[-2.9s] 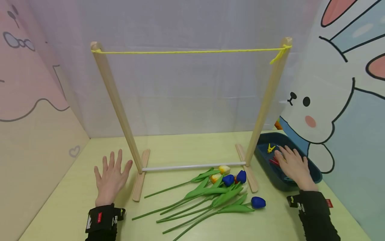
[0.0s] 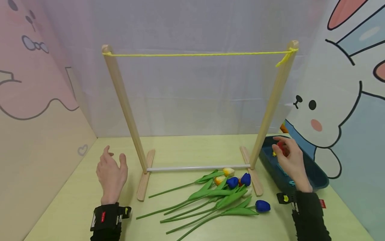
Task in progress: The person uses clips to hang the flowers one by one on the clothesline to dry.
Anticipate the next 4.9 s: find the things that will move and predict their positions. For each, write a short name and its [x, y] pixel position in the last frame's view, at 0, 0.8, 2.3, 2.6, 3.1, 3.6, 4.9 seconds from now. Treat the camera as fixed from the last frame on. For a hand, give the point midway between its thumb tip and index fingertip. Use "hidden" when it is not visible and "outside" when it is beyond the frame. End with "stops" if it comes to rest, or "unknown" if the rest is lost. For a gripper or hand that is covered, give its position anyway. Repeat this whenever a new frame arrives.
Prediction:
red clothespin: [281, 147] [281, 155] [280, 156] [280, 156] [281, 157] [282, 157] [271, 155]
blue artificial tulip: [200, 197] [200, 197] [200, 196] [199, 194] [199, 189] [194, 182] [179, 161]
left hand: [114, 151] [176, 172] [194, 200] [194, 197] [193, 191] [187, 185] [167, 161]

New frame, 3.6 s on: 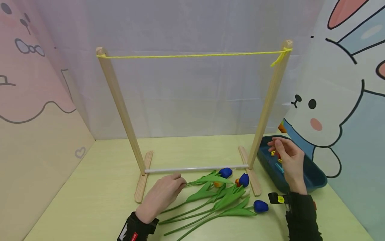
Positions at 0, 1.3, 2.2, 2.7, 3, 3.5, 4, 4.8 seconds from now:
red clothespin: [279, 157] [268, 156] [266, 154] [265, 146] [267, 153] [259, 143] [252, 139] [227, 121]
blue artificial tulip: [191, 183] [176, 162] [161, 156] [157, 157] [155, 155] [148, 141] [140, 131] [137, 112]
left hand: [185, 187] [164, 163] [155, 156] [150, 156] [148, 150] [145, 140] [139, 128] [135, 108]
right hand: [273, 140] [263, 145] [261, 147] [261, 144] [262, 144] [255, 144] [252, 138] [232, 124]

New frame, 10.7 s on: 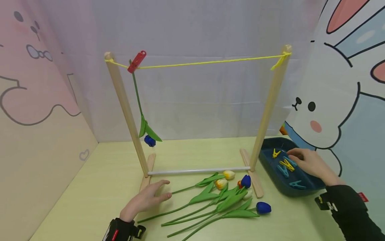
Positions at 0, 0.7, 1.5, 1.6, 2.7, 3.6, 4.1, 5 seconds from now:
turquoise clothespin: [297, 185] [297, 185] [295, 184] [295, 184] [289, 163] [260, 155] [251, 154] [260, 155]
left hand: [170, 188] [170, 191] [170, 191] [171, 191] [171, 192] [171, 193] [178, 187] [205, 220]
right hand: [287, 156] [296, 178] [296, 184] [296, 184] [290, 168] [263, 149] [255, 149] [263, 147]

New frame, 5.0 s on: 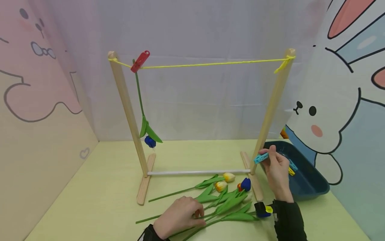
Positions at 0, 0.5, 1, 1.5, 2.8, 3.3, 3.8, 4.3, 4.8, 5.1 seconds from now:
turquoise clothespin: [261, 158] [258, 152] [262, 151] [262, 154] [274, 155] [274, 156] [274, 155] stops
blue artificial tulip: [214, 213] [214, 214] [214, 213] [212, 207] [199, 176] [193, 165] [187, 166] [185, 165] [178, 161] [169, 160]
left hand: [204, 222] [201, 226] [199, 226] [197, 217] [181, 185] [176, 177] [170, 174] [168, 170] [154, 160] [150, 160]
right hand: [264, 150] [264, 147] [267, 147] [268, 146] [277, 147] stops

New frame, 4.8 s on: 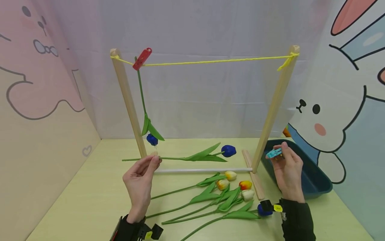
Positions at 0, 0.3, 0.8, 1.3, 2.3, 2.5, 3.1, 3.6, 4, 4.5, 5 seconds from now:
turquoise clothespin: [274, 153] [273, 153] [269, 151] [265, 148] [249, 139] [245, 136] [228, 117] [216, 103] [207, 91] [193, 76] [182, 61]
blue artificial tulip: [179, 159] [171, 158] [170, 155] [169, 149] [166, 134] [166, 132] [165, 122] [164, 114] [164, 110] [163, 108] [163, 106]
left hand: [156, 158] [152, 157] [152, 154] [155, 142] [162, 124] [163, 123] [163, 114] [163, 107] [163, 103] [162, 99] [162, 97]
right hand: [278, 146] [278, 145] [276, 143] [271, 144] [255, 136] [250, 132] [233, 113] [221, 97] [212, 84] [198, 67] [187, 50]

